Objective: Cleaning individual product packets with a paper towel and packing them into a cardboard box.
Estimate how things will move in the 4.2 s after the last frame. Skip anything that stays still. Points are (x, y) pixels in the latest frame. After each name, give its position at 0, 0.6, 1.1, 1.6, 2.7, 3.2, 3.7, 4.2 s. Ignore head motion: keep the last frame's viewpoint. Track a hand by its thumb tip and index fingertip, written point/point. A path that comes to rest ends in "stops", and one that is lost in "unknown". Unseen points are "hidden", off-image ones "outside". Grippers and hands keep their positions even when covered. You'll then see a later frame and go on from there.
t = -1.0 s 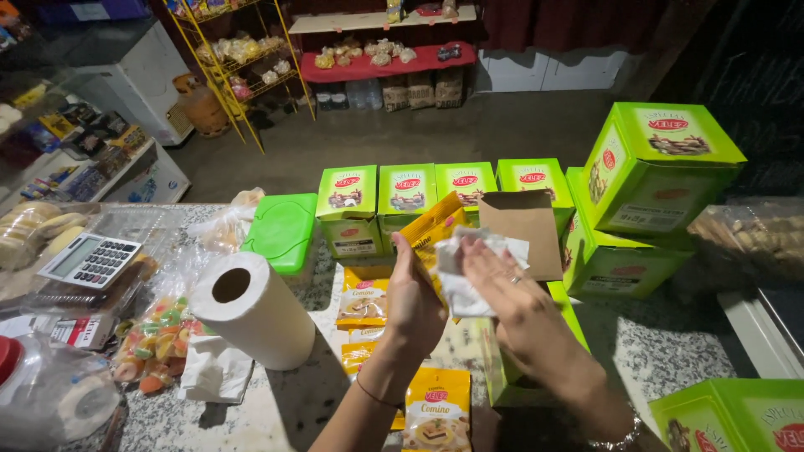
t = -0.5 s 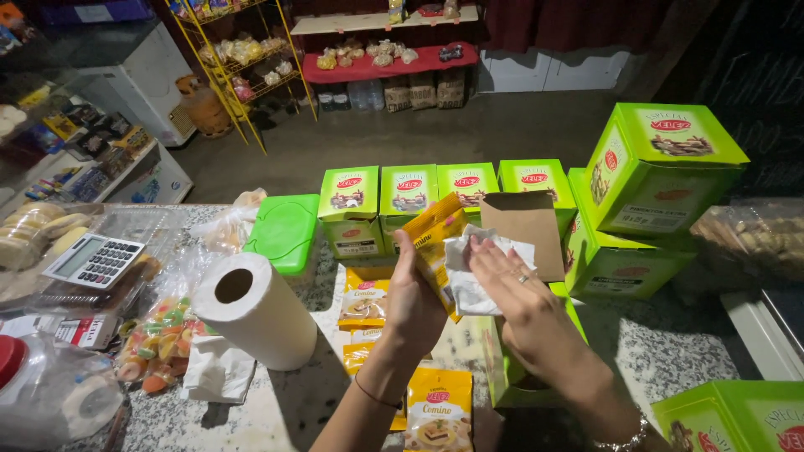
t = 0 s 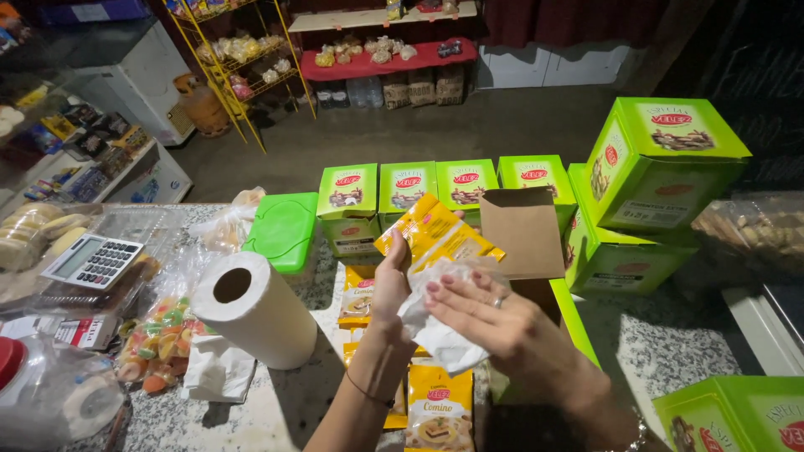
white paper towel sheet: (442, 316) (512, 263) (546, 256) (541, 278) (565, 263) (562, 241) (486, 267) (498, 271)
yellow cumin packet: (440, 245) (444, 256) (513, 250) (542, 331) (543, 354) (543, 354) hidden hidden
yellow cumin packet: (358, 296) (358, 296) (358, 296) (358, 296) (376, 295) (420, 258) (473, 315) (480, 332)
left hand: (399, 227)/(449, 224) (405, 233)/(446, 220) (434, 249)/(486, 214) (431, 243)/(439, 209) (383, 293)/(344, 269) (414, 252)/(411, 255) (490, 275)/(488, 251) (500, 303)/(494, 273)
right hand: (481, 324)/(431, 302) (528, 280)/(515, 243) (516, 279)/(534, 277) (540, 303)/(544, 288) (594, 285)/(595, 272) (595, 275)/(569, 223) (518, 305)/(489, 264) (516, 327)/(465, 269)

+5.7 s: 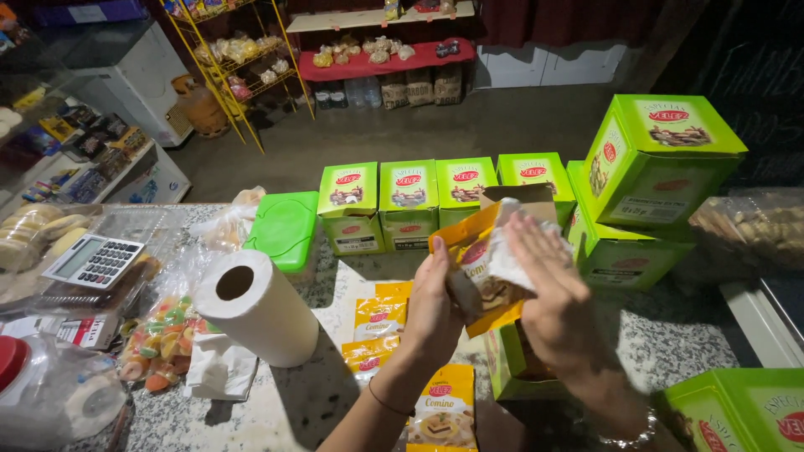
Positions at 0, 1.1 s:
yellow cumin packet: (480, 270) (454, 260)
left hand: (442, 235)/(468, 250) (415, 232)/(451, 236)
right hand: (547, 279)/(512, 233) (523, 296)/(473, 251)

